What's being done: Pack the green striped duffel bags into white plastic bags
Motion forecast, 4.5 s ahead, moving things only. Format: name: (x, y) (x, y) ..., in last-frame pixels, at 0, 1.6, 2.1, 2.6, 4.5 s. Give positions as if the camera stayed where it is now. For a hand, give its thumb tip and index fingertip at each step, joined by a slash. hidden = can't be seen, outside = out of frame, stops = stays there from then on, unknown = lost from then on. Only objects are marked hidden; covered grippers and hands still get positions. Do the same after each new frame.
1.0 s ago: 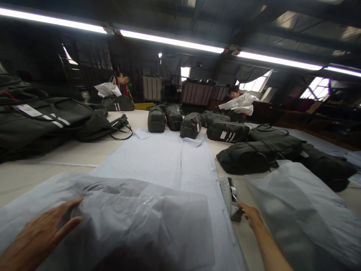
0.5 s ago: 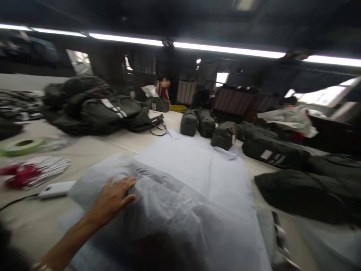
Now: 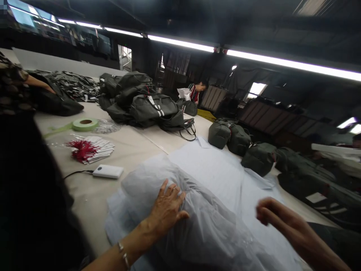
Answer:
duffel bag wrapped in white plastic: (189, 222) (170, 210) (188, 214) (257, 251) outside
right hand: (241, 207)/(242, 213) (208, 204)/(208, 194) (209, 202)/(209, 199) unknown

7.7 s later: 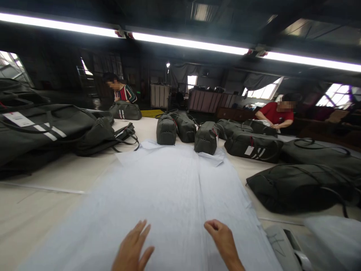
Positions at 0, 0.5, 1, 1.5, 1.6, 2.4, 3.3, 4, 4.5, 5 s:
white plastic bag: (147, 211) (142, 213) (136, 226) (130, 238) (128, 240) (132, 242) (133, 231) (134, 228) (133, 224) (139, 224)
right hand: (205, 225)/(205, 231) (214, 208)/(216, 214) (197, 215)/(201, 220) (181, 216)/(182, 216) (176, 217)/(178, 221) (186, 230)/(189, 213) (175, 202)/(182, 190) (181, 190)/(182, 183) (176, 190)/(180, 182) (179, 183)/(180, 179)

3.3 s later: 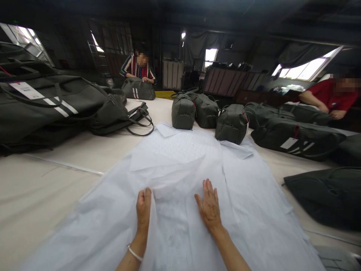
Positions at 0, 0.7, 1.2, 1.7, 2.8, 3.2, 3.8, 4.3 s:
white plastic bag: (149, 211) (150, 207) (150, 202) (156, 200) (160, 195) (164, 198) stops
left hand: (149, 188)/(149, 196) (189, 218)/(192, 213) (185, 209)/(186, 201) (144, 153)/(146, 152) (194, 182)/(191, 166) (193, 182)/(188, 166) (195, 186)/(191, 168) (196, 185)/(194, 172)
right hand: (196, 194)/(204, 181) (208, 185)/(207, 176) (196, 180)/(199, 170) (199, 172)/(200, 168) (200, 184)/(204, 174) (204, 191)/(213, 182) (202, 186)/(210, 178) (198, 183)/(203, 172)

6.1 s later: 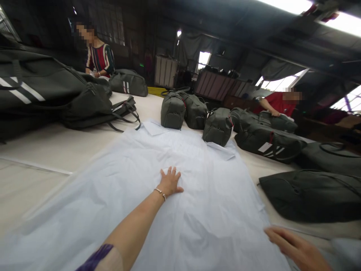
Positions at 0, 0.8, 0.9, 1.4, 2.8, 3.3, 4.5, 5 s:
white plastic bag: (144, 207) (145, 196) (145, 196) (145, 191) outside outside (139, 255) outside
left hand: (182, 190)/(180, 173) (184, 190)/(181, 173) (184, 190)/(180, 173) (185, 191)/(180, 173) outside outside outside outside
right hand: (246, 213)/(248, 216) (189, 165)/(194, 162) (190, 165)/(197, 160) (182, 162)/(186, 155) unknown

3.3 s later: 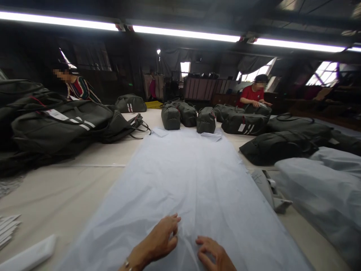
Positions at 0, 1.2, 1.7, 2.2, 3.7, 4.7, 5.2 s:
white plastic bag: (166, 203) (174, 193) (174, 209) (168, 212) (169, 191) (166, 223) (171, 228)
left hand: (171, 241)/(176, 239) (183, 224)/(189, 206) (186, 229)/(190, 207) (187, 229)/(191, 208) (188, 192)/(189, 180) outside outside

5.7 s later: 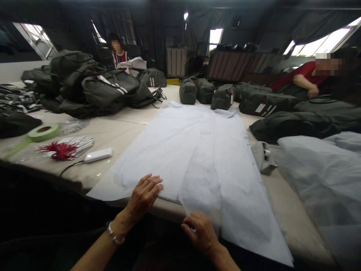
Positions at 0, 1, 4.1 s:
white plastic bag: (172, 158) (164, 162) (176, 165)
left hand: (158, 188)/(164, 188) (164, 207)/(174, 204) (165, 209)/(175, 200)
right hand: (184, 224)/(185, 225) (190, 212)/(190, 219) (212, 145)/(213, 149)

